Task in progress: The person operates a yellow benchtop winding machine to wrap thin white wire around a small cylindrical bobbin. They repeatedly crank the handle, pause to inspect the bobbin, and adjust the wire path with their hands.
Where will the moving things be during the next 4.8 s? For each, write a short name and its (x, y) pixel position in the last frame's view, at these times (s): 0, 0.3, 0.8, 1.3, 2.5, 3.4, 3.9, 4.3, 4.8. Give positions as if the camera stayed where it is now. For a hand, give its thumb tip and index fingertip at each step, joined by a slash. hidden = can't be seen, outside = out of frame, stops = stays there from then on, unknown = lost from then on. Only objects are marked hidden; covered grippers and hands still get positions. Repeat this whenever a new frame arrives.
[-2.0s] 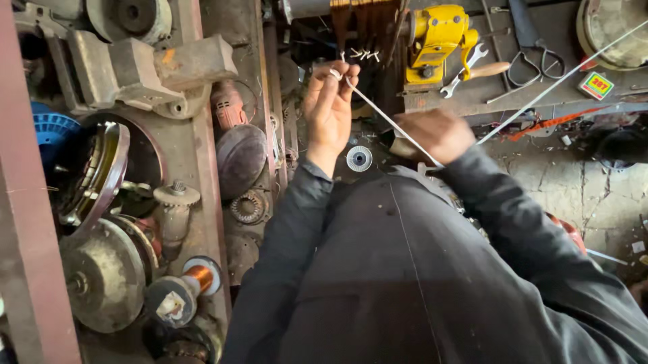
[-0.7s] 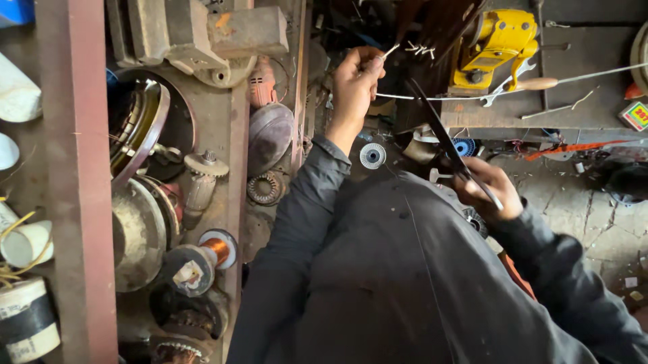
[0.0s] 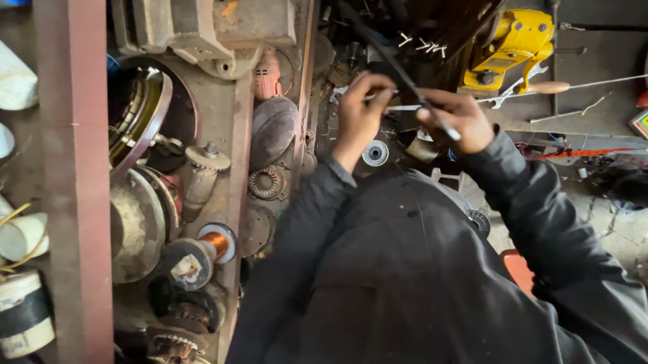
large black scissors: (410, 85) (433, 109) (603, 155) hidden (606, 90) stops
long white insulation sleeve: (516, 95) (633, 97) stops
winding former with copper coils: (435, 28) (435, 28) (435, 28) (419, 43) (438, 40) hidden hidden (442, 17) (442, 43)
left hand: (383, 86)/(384, 81) (404, 135)/(405, 126) (481, 166)/(496, 126) (372, 34)/(367, 24) (406, 73)/(388, 62) (419, 84)/(412, 54) (429, 88)/(425, 55) (399, 43)/(402, 23) (407, 69)/(398, 38)
right hand: (425, 118)/(414, 103) (425, 149)/(436, 109) (526, 176)/(559, 148) unknown

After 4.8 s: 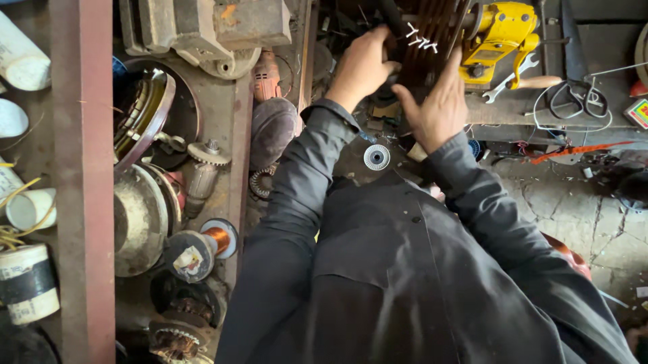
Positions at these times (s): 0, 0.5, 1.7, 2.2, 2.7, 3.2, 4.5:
winding former with copper coils: (430, 38) (430, 43) hidden (433, 26) (432, 34) (432, 34) (432, 53)
yellow crank handle: (521, 59) (521, 59) (521, 59) (521, 59) (521, 59) (521, 59) (530, 41)
thin winding wire: hidden hidden hidden hidden hidden (405, 81) (389, 144)
left hand: (397, 64)/(387, 35) (401, 69)/(384, 58) (418, 70)/(412, 44) (422, 70)/(418, 43) (388, 73)/(382, 61) (395, 115)/(406, 105) (378, 150)/(385, 150)
right hand: (395, 89)/(464, 51) (406, 80)/(459, 50) unknown

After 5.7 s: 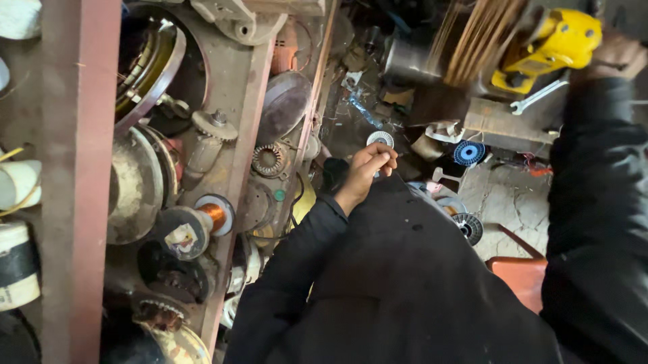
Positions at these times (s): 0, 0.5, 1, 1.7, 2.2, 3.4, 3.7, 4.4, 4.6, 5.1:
winding former with copper coils: (468, 45) (460, 46) (474, 40) (467, 39) (462, 38) (473, 34) (472, 35) (471, 36) (471, 37) (473, 29)
yellow crank handle: hidden (590, 85) (606, 66) (629, 38) (566, 79) (632, 35) (617, 39) (586, 49) (578, 51) (633, 19)
left hand: (386, 155)/(394, 156) (386, 154)/(394, 154) (385, 155)/(393, 157) (391, 150)/(399, 153) (390, 153)/(398, 155) (387, 159)/(397, 162) (386, 165)/(395, 169) (387, 165)/(397, 169) (386, 166)/(396, 169) (388, 161)/(399, 164)
right hand: (587, 36)/(593, 38) (630, 85)/(615, 90) outside outside (584, 94)/(578, 103) outside (614, 21)/(617, 28) unknown

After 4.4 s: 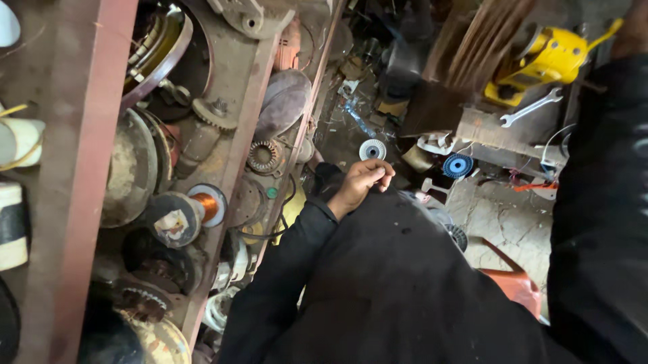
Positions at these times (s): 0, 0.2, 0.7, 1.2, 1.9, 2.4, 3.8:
winding former with copper coils: (465, 53) (465, 53) (467, 46) (468, 38) (466, 33) (464, 38) (462, 43)
yellow crank handle: (570, 72) (563, 74) (613, 47) (559, 98) (554, 87) (591, 43) (605, 74)

